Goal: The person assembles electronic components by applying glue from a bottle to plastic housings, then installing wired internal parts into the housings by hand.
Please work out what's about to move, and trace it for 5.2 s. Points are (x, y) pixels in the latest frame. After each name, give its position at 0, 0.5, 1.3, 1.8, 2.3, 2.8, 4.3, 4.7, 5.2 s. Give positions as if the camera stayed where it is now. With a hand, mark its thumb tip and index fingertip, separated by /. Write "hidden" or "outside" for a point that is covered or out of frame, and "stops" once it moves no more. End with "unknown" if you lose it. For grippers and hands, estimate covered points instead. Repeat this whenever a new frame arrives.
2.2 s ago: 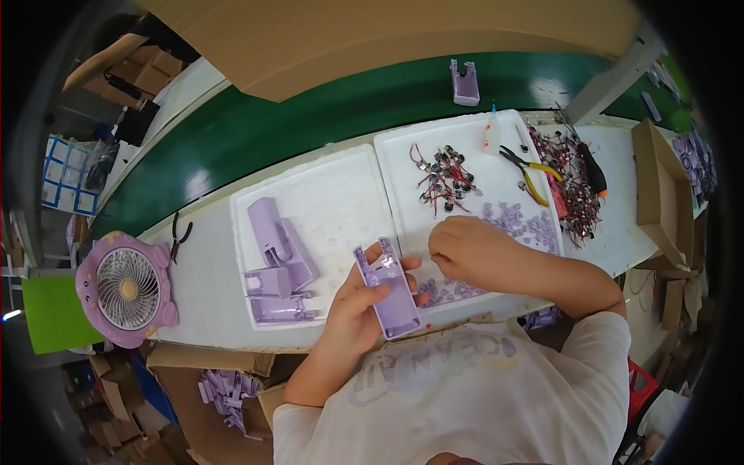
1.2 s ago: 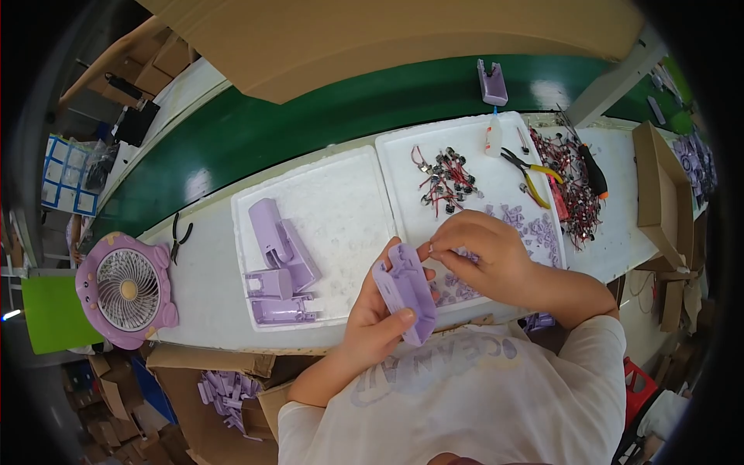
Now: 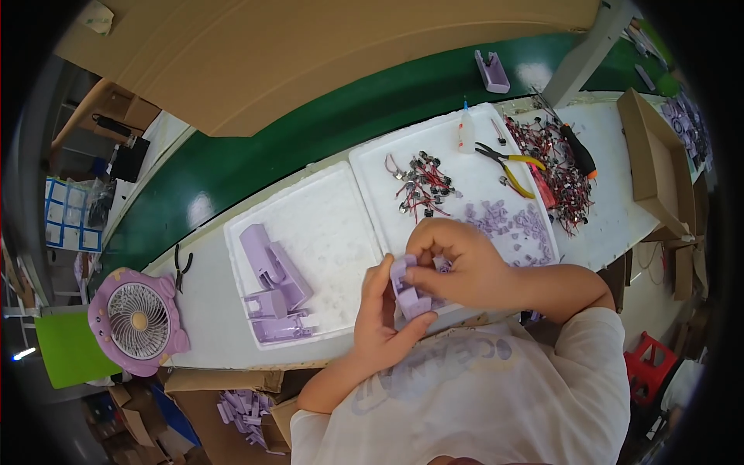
purple plastic housing: (409, 288) (383, 280) (379, 296) (381, 298) (374, 292) (343, 288) (375, 306) (387, 308) (368, 278)
glue bottle with blue tip: (466, 131) (468, 123) (455, 261) (448, 262) (465, 126) (456, 125) (456, 125) (456, 125) (464, 120)
left hand: (428, 316)/(388, 258) (384, 300)/(376, 255) (375, 322)/(370, 267) (378, 324)/(372, 268) (356, 305)/(344, 256) (346, 335)/(325, 254) (403, 326)/(387, 272) (424, 327)/(389, 274) (368, 286)/(356, 251)
right hand: (412, 278)/(412, 262) (477, 140)/(460, 132) (423, 281)/(418, 259) (422, 281)/(411, 260) (452, 136)/(443, 125) (467, 173)/(466, 168) (418, 286)/(418, 279) (419, 280)/(419, 267) (477, 128)/(461, 116)

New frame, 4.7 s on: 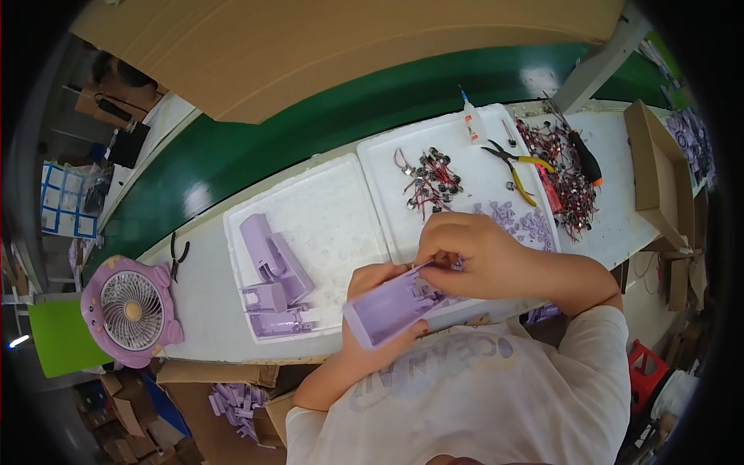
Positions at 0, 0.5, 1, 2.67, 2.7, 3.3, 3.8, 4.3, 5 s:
purple plastic housing: (393, 306) (380, 272) (356, 286) (346, 286) (353, 288) (358, 289) (353, 280) (368, 297) (365, 299)
glue bottle with blue tip: (474, 123) (475, 120) (475, 241) (496, 119) stops
small component with red and black wires: hidden hidden hidden (409, 172) (407, 169) (394, 243) (389, 268) (378, 240) (380, 244)
left hand: (430, 326)/(397, 271) (374, 283)/(362, 246) (358, 301)/(350, 259) (352, 313)/(346, 268) (347, 311)/(349, 270) (381, 272)/(385, 260) (387, 278)/(384, 268) (356, 264)/(362, 231) (362, 266)/(373, 237)
right hand: (427, 278)/(428, 266) (487, 128)/(472, 115) (440, 261)/(439, 245) (418, 170)/(425, 164) (416, 169)/(422, 164) (402, 239)/(396, 233) (403, 275)/(395, 264) (405, 247)/(395, 242) (402, 251)/(404, 250)

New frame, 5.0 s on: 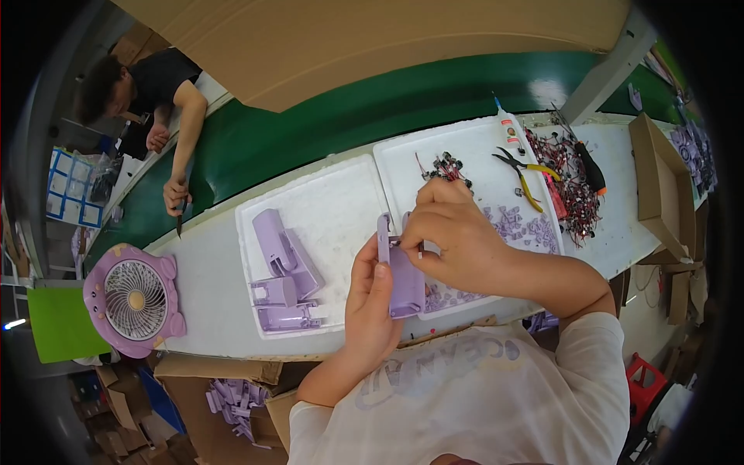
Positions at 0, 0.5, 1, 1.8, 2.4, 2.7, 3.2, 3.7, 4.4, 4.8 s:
purple plastic housing: (402, 272) (391, 270) (383, 266) (362, 259) (430, 82) (452, 89) stops
purple plastic housing: (273, 241) (273, 241) (273, 241) (273, 241) (281, 233) (288, 224) (348, 260) (387, 302) (408, 274) (395, 265)
left hand: (377, 261)/(387, 235) (386, 258)/(386, 234) (371, 250)/(388, 232) (365, 247)/(382, 228) (291, 251)/(258, 221) (289, 251)/(249, 213) (364, 291)/(355, 237) (421, 314)/(397, 263) (433, 305)/(415, 258) (405, 288)/(401, 249)
right hand: (416, 249)/(418, 247) (414, 248)/(410, 249) (407, 238)/(401, 231) (407, 301)/(404, 286) (426, 135)/(428, 129) (462, 230)/(460, 223) (450, 252)/(451, 246) (422, 280)/(429, 274) (457, 260)/(455, 254) (528, 139)/(513, 128)

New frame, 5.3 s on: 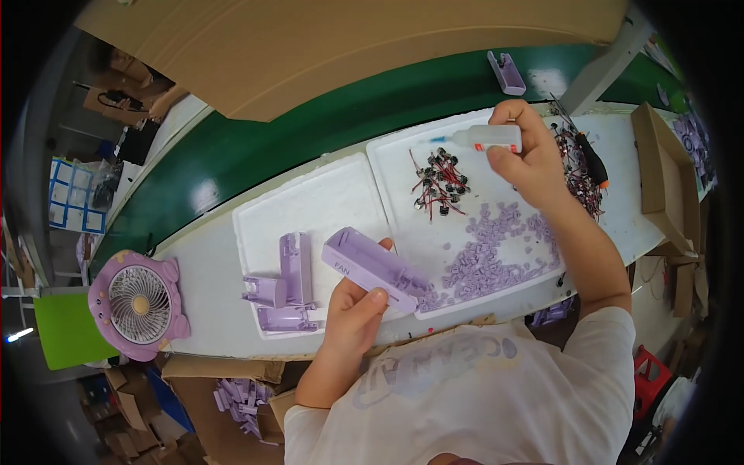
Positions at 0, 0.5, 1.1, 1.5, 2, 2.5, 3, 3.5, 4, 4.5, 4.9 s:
purple plastic housing: (374, 269) (413, 294) (385, 284) (383, 272) (371, 276) (371, 276) (355, 285) (377, 285) (402, 296) (404, 295) (406, 289)
glue bottle with blue tip: (486, 138) (441, 227) (508, 252) (471, 248) (467, 246) (461, 252) (482, 121) (481, 133) stops
small purple plastic button: hidden hidden hidden hidden hidden hidden hidden hidden (414, 250) (418, 258) (417, 274)
left hand: (379, 291)/(381, 247) (437, 330)/(406, 242) (402, 320)/(395, 257) (388, 293)/(396, 254) (381, 301)/(386, 256) (383, 305)/(385, 257) (380, 304)/(359, 255) (349, 296)/(356, 253) (400, 313)/(396, 255) (405, 316)/(402, 260) (421, 320)/(401, 262)
right hand: (491, 146)/(488, 126) (448, 230)/(435, 215) (478, 261)/(463, 253) (432, 279)/(427, 269) (420, 270)/(417, 271) (415, 279)/(415, 280) (482, 131)/(469, 113) (456, 254)/(460, 247) (428, 257)/(430, 248) (443, 275)/(431, 266) (428, 283)/(429, 268)

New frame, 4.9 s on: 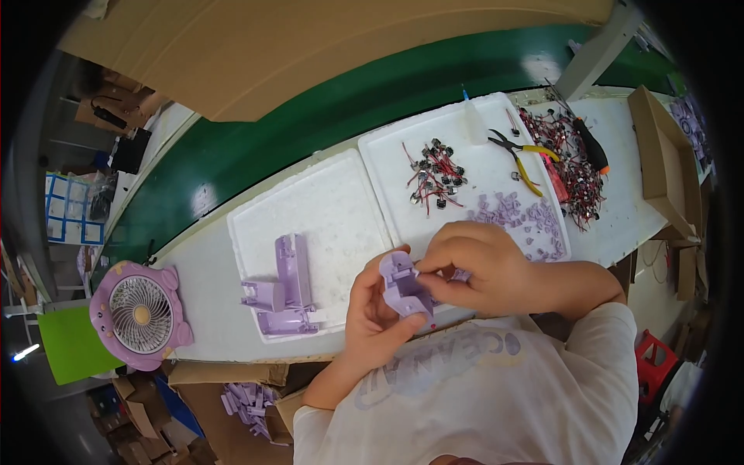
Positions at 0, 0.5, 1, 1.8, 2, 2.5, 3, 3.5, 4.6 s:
purple plastic housing: (405, 287) (410, 289) (418, 281) (385, 289) (388, 293) (393, 297) (391, 296) (360, 292) (392, 280)
glue bottle with blue tip: (474, 123) (474, 123) (474, 123) (477, 139) (486, 226) (473, 249) (481, 244) (496, 96) (495, 113)
left hand: (421, 318)/(398, 259) (429, 316)/(402, 267) (426, 310)/(402, 254) (369, 291)/(391, 260) (374, 298)/(393, 261) (378, 300)/(396, 266) (376, 303)/(390, 258) (320, 288)/(324, 252) (359, 271)/(352, 232)
right hand: (427, 280)/(427, 265) (415, 287)/(420, 271) (424, 263)/(427, 251) (455, 149)/(464, 136) (441, 247)/(444, 239) (428, 275)/(431, 260) (442, 261)/(437, 244) (505, 110)/(485, 97) (404, 258)/(403, 247)

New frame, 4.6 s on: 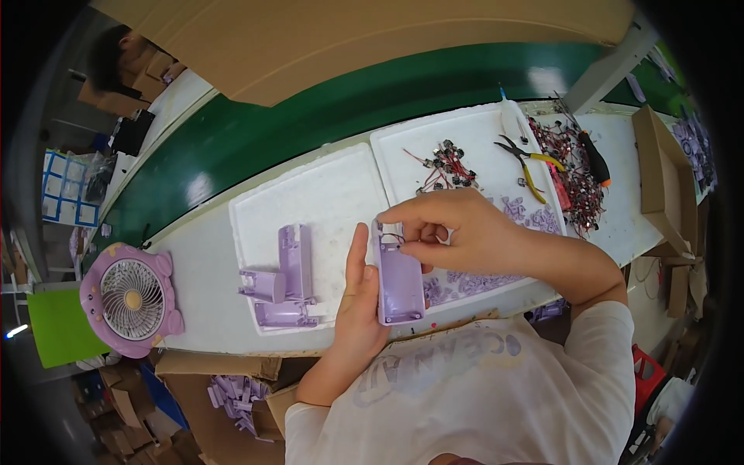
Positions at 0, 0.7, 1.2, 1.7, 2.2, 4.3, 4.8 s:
purple plastic housing: (399, 276) (407, 277) (406, 278) (381, 270) (342, 232) (474, 81) (474, 81)
purple plastic housing: (263, 285) (263, 285) (263, 285) (263, 285) (263, 285) (398, 287) (406, 291)
small component with red and black wires: (393, 238) (396, 247) (387, 243) (379, 240) (368, 203) hidden hidden
small purple plastic button: hidden hidden hidden hidden hidden (424, 268) (411, 258)
left hand: (367, 264)/(360, 225) (379, 267)/(362, 229) (379, 270)/(367, 232) (358, 258)/(344, 224) (330, 299)/(301, 257) (419, 302)/(394, 258) (427, 301)/(397, 262)
right hand: (413, 254)/(413, 242) (417, 249)/(418, 245) (408, 253)/(408, 247) (413, 247)/(410, 230) (399, 250)/(403, 241) (435, 274)/(440, 266) (422, 254)/(420, 252)

